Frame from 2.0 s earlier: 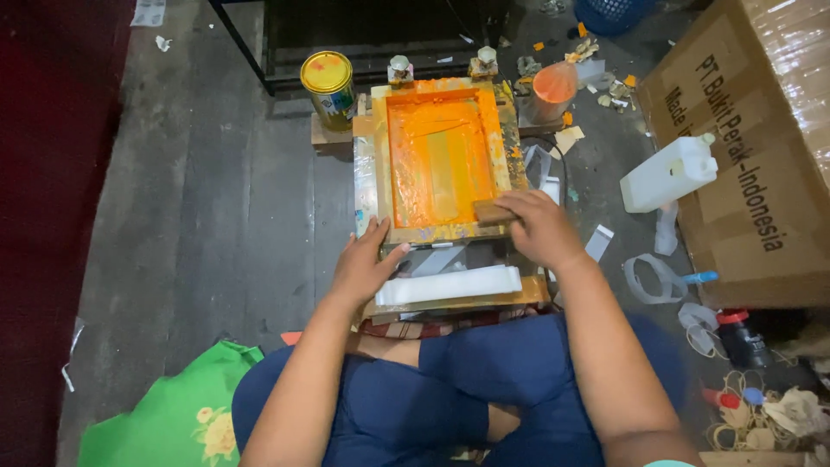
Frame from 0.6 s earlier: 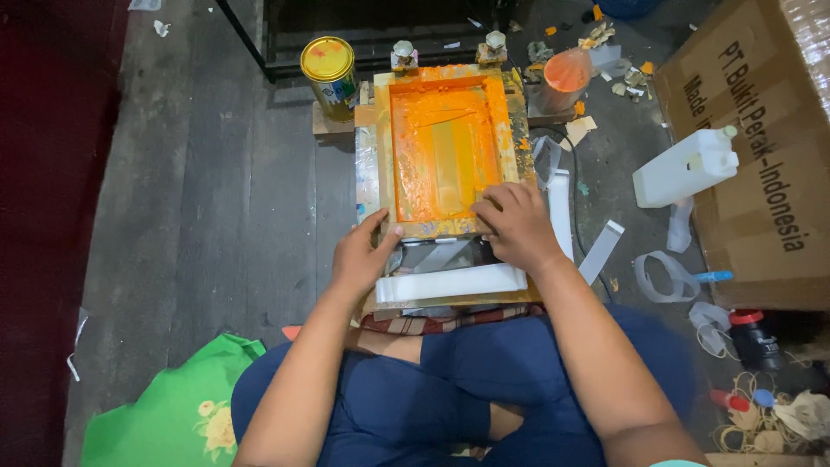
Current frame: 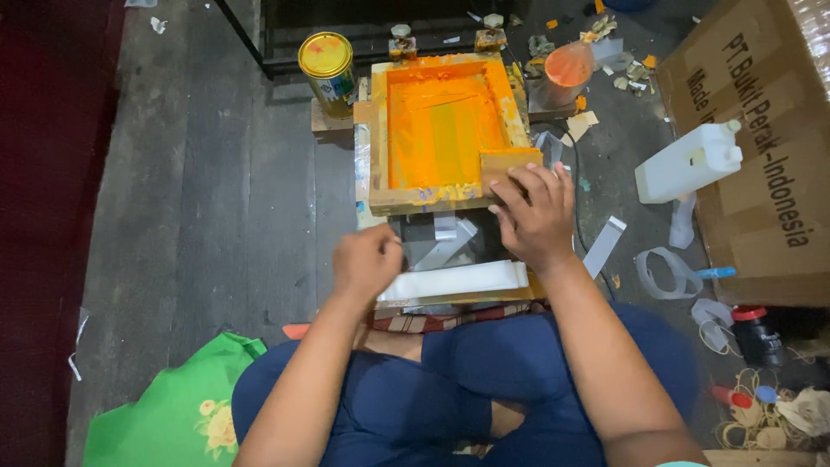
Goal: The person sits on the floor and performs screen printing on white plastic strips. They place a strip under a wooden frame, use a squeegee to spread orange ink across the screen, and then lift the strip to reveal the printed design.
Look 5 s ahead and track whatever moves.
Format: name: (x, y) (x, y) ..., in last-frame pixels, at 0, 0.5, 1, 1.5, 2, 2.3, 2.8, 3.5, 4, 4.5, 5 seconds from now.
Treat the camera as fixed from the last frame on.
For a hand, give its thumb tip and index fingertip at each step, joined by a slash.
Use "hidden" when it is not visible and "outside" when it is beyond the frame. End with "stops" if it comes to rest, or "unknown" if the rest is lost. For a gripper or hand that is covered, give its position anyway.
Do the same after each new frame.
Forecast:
wooden squeegee: (511, 170) (513, 159) (513, 159) (513, 159) (512, 160) (512, 167) (504, 200) stops
translucent white plastic strip: hidden hidden hidden hidden (458, 276) (456, 272) (430, 222) (456, 222) (490, 246) (473, 238) (426, 229)
left hand: (394, 242)/(397, 246) (445, 272)/(446, 252) (442, 268)/(445, 255) (461, 278)/(452, 263) (460, 273)/(451, 260) (441, 263)/(441, 259) (380, 234)/(369, 222) (395, 239)/(398, 231) (434, 252)/(438, 243) (407, 240)/(411, 232) (362, 227)/(369, 219)
right hand: (496, 206)/(493, 184) (495, 194)/(505, 167) (495, 195)/(505, 168) (495, 195)/(504, 168) (495, 197)/(504, 169) (494, 202)/(503, 173) (495, 220)/(491, 198) (435, 268)/(450, 207) (440, 245)/(432, 232) (461, 237)/(452, 224) (474, 226)/(468, 213)

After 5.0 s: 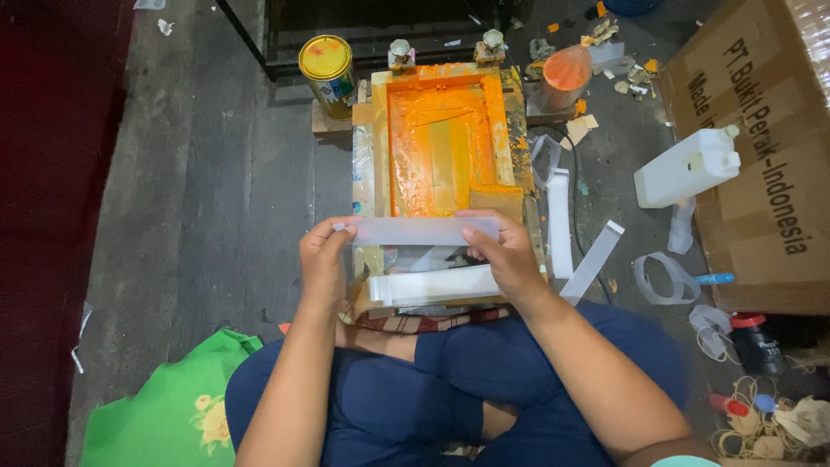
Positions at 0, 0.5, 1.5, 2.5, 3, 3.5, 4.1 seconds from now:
translucent white plastic strip: (418, 231) (409, 227) (397, 247) (425, 217) (425, 210) (436, 215) (446, 211)
left hand: (354, 228)/(362, 220) (347, 225)/(352, 217) (435, 256)/(435, 235) (368, 220)/(366, 213) (361, 219)/(357, 214) (348, 228)/(357, 220) (374, 228)/(365, 211)
right hand: (465, 229)/(460, 215) (477, 221)/(469, 209) (442, 254)/(444, 241) (489, 215)/(490, 207) (497, 209)/(499, 200) (525, 209)/(508, 197) (517, 202)/(519, 180)

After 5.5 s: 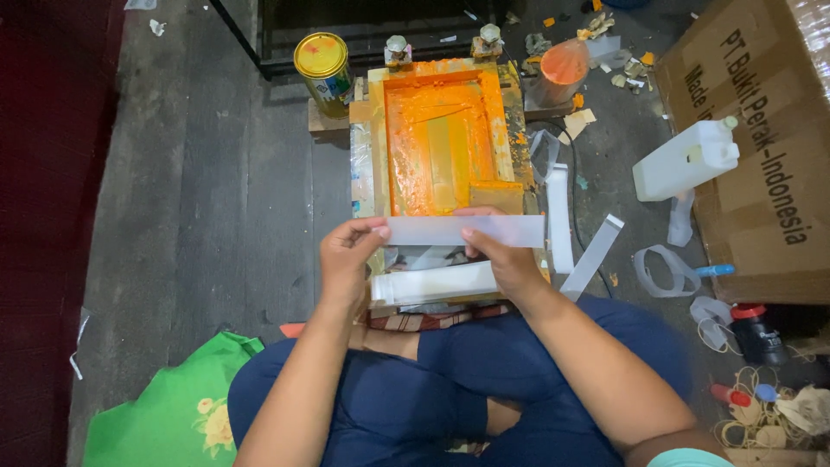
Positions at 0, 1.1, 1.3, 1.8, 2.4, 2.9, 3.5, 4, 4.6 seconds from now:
translucent white plastic strip: (460, 231) (408, 214) (399, 225) (389, 235) (428, 226) (389, 252) (322, 235) stops
left hand: (392, 230)/(382, 218) (351, 218)/(348, 191) (410, 240)/(405, 207) (423, 239)/(421, 218) (374, 231)/(373, 217) (331, 270)/(331, 260) (300, 263)/(306, 262) (312, 277)/(304, 270) (305, 274)/(297, 270)
right hand: (464, 229)/(460, 214) (486, 211)/(480, 203) (473, 224)/(469, 213) (459, 243)/(453, 228) (498, 216)/(496, 207) (447, 237)/(444, 226) (337, 196)/(330, 192) (341, 196)/(339, 192) (342, 204)/(344, 196)

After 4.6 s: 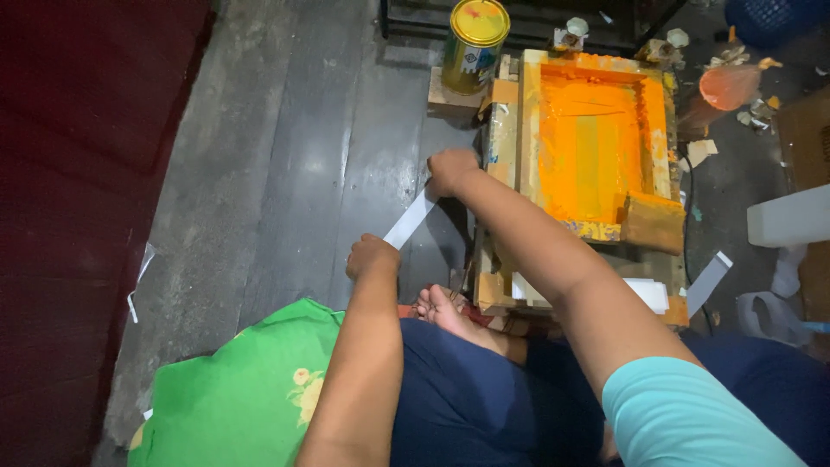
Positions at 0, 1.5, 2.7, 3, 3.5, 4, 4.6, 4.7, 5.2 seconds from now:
stack of white plastic strips: (603, 293) (585, 297) (588, 293) (584, 293) (578, 292) (576, 291) (590, 294) stops
left hand: (381, 254)/(369, 248) (530, 309)/(528, 258) (549, 311)/(552, 265) (531, 308)/(537, 265) (529, 305)/(534, 272) (531, 305)/(532, 273) stops
right hand: (437, 188)/(437, 180) (613, 315)/(606, 266) (617, 308)/(600, 275) (622, 309)/(602, 277) (621, 306)/(600, 278) (616, 303)/(598, 278) (626, 313)/(618, 276) stops

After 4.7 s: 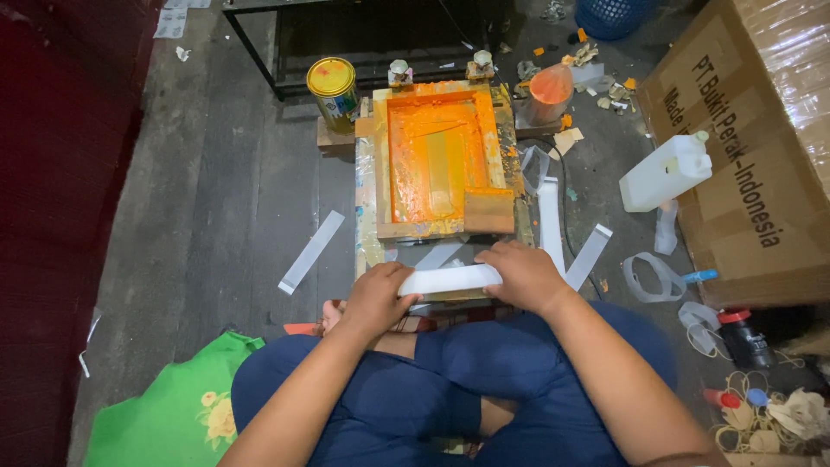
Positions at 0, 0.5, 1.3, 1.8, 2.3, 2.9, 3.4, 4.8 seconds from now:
translucent white plastic strip: hidden hidden (449, 275) (446, 270) (443, 256) (448, 237) (451, 235) (462, 248)
left hand: (417, 296)/(413, 271) (416, 297)/(413, 269) (419, 294)/(412, 270) (413, 284)/(407, 259) (397, 268)/(388, 242) (390, 251)/(381, 224) (391, 244)/(380, 222) (404, 257)/(391, 238)
right hand: (489, 290)/(482, 261) (488, 288)/(482, 264) (488, 289)/(485, 266) (485, 282)/(484, 256) (483, 270)/(483, 243) (492, 243)/(495, 215) (462, 247)/(455, 244) (454, 247)/(444, 249)

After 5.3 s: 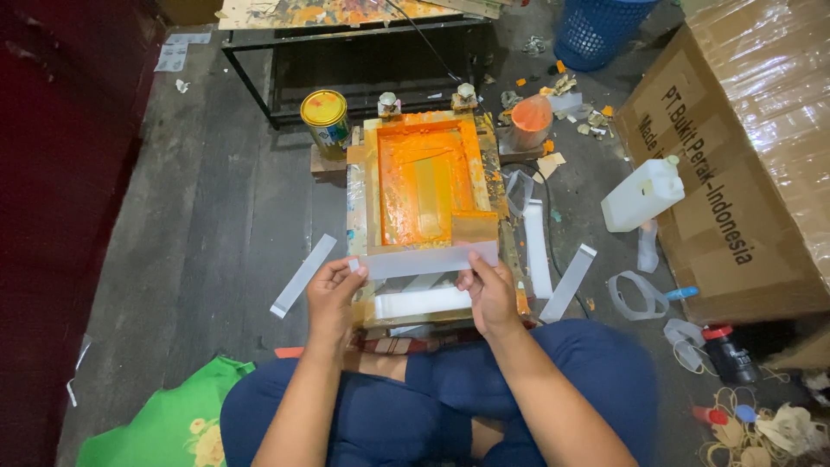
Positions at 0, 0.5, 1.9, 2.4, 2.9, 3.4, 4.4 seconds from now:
translucent white plastic strip: (425, 261) (411, 262) (420, 256) (425, 254) (426, 257) (433, 257) (467, 282)
left hand: (365, 270)/(355, 259) (347, 272)/(347, 249) (376, 267)/(370, 252) (368, 265)/(366, 255) (365, 278)/(368, 256) (370, 267)/(367, 250) (404, 288)/(399, 272)
right hand: (473, 251)/(461, 265) (478, 253)/(466, 245) (474, 258)/(479, 256) (482, 253)/(485, 248) (486, 249)/(490, 243) (483, 251)/(492, 231) (427, 290)/(427, 296)

